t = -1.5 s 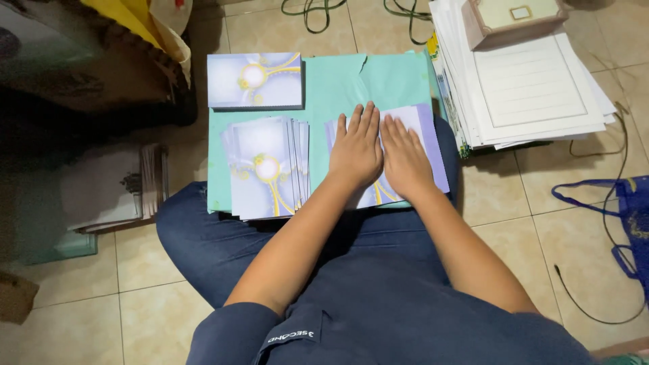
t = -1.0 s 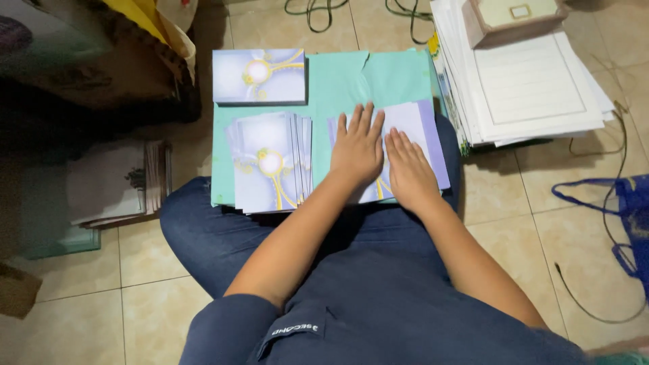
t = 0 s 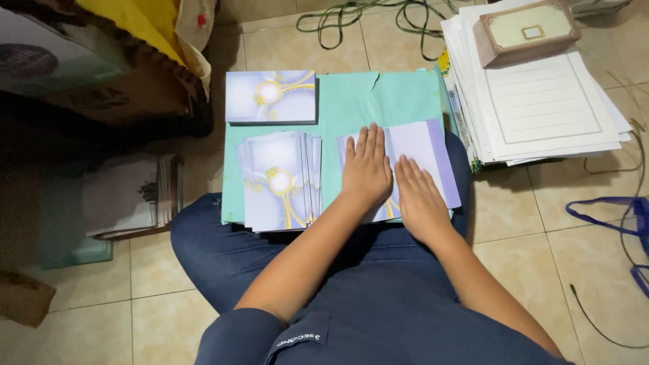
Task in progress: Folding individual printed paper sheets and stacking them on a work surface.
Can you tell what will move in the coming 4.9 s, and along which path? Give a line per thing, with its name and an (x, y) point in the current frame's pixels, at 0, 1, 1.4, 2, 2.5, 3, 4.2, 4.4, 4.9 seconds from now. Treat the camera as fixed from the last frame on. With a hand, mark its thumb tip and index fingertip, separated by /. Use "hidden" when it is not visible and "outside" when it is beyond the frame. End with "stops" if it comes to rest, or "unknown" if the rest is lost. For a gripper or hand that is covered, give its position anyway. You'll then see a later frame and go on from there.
lavender printed sheet with gold ornament: (377, 177) (367, 197) (278, 182) (272, 179) stops
lavender printed sheet with gold ornament: hidden (396, 170) (396, 170) (383, 159) (385, 161) (373, 168) stops
left hand: (386, 158)/(379, 131) (357, 225)/(379, 202) (295, 225)/(299, 194) (384, 176)/(382, 147) (385, 183)/(382, 148) (343, 151)/(348, 140) (373, 151)/(376, 124) stops
right hand: (405, 189)/(397, 163) (399, 150)/(393, 137) (408, 143)/(413, 134) (408, 146)/(427, 131) (420, 153)/(438, 140) (381, 172)/(377, 154) (390, 159)/(382, 133) (391, 157)/(381, 132) (387, 143)/(379, 119)

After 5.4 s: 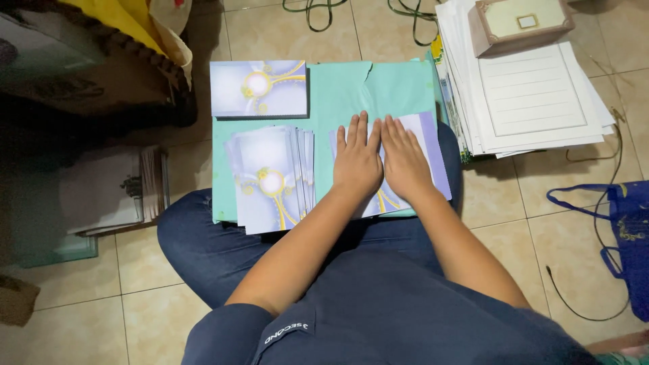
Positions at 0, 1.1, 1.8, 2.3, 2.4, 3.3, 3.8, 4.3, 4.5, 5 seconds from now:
lavender printed sheet with gold ornament: (371, 170) (365, 170) (347, 183) (271, 176) stops
lavender printed sheet with gold ornament: hidden hidden (384, 162) (384, 162) (384, 162) (384, 165) (369, 167) stops
left hand: (373, 151)/(377, 122) (380, 170)/(372, 139) (350, 214)/(372, 189) (318, 220)/(315, 183) (342, 199)/(349, 171) (363, 154)/(370, 138) (379, 149)/(380, 121) (377, 144)/(373, 116) stops
right hand: (389, 150)/(382, 124) (401, 182)/(390, 154) (383, 126)/(379, 110) (407, 134)/(409, 117) (424, 143)/(435, 124) (393, 172)/(386, 155) (396, 179)/(387, 159) (398, 166)/(389, 140) (400, 177)/(391, 151) (402, 195)/(387, 167)

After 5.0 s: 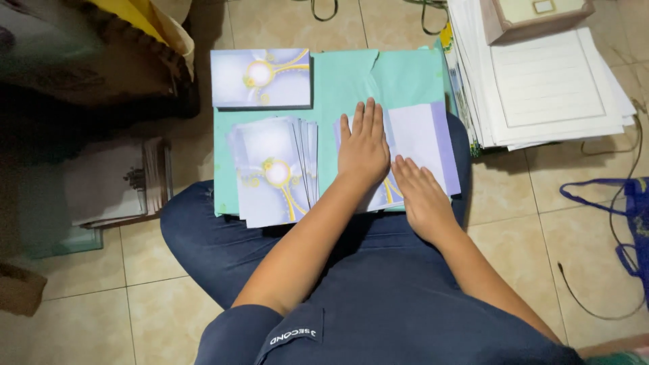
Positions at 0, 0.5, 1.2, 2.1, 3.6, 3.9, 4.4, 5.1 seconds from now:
lavender printed sheet with gold ornament: (373, 164) (368, 167) (372, 169) (335, 179) (263, 169) stops
lavender printed sheet with gold ornament: hidden hidden hidden (396, 164) (371, 161) stops
left hand: (381, 134)/(378, 107) (381, 138)/(376, 110) (384, 139)/(376, 111) (342, 216)/(356, 187) (371, 136)/(356, 106) (382, 138)/(378, 112) (383, 139)/(381, 111) (382, 133)/(377, 105)
right hand: (407, 191)/(392, 163) (408, 187)/(398, 158) (410, 184)/(401, 156) (415, 127)/(422, 98) (392, 171)/(386, 144) (395, 167)/(380, 143) (397, 161)/(388, 135) (402, 152)/(386, 127)

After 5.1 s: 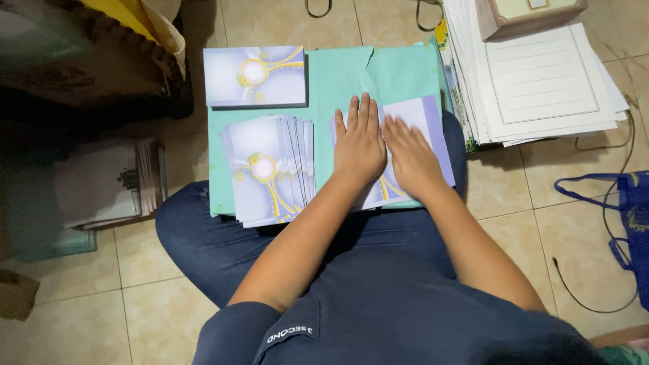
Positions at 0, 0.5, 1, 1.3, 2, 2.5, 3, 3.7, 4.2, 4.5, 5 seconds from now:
lavender printed sheet with gold ornament: (368, 159) (369, 161) (368, 163) (372, 160) (366, 164) (273, 163) (261, 170) stops
lavender printed sheet with gold ornament: hidden hidden hidden hidden (393, 155) (393, 155) (393, 153) (382, 157) (367, 159) stops
left hand: (378, 131)/(372, 103) (376, 133)/(373, 103) (375, 134)/(370, 105) (375, 133)/(370, 105) (391, 193)/(396, 161) (306, 208)/(313, 183) (391, 175)/(395, 146) (350, 147)/(359, 131) (379, 142)/(372, 113) stops
right hand: (398, 150)/(382, 125) (403, 171)/(392, 143) (405, 184)/(394, 156) (392, 134)/(383, 107) (418, 166)/(395, 155) (428, 155)/(441, 135) (424, 163)/(453, 145) (396, 171)/(390, 150) (396, 171)/(383, 147) (392, 152)/(384, 124) (388, 138)/(378, 111)

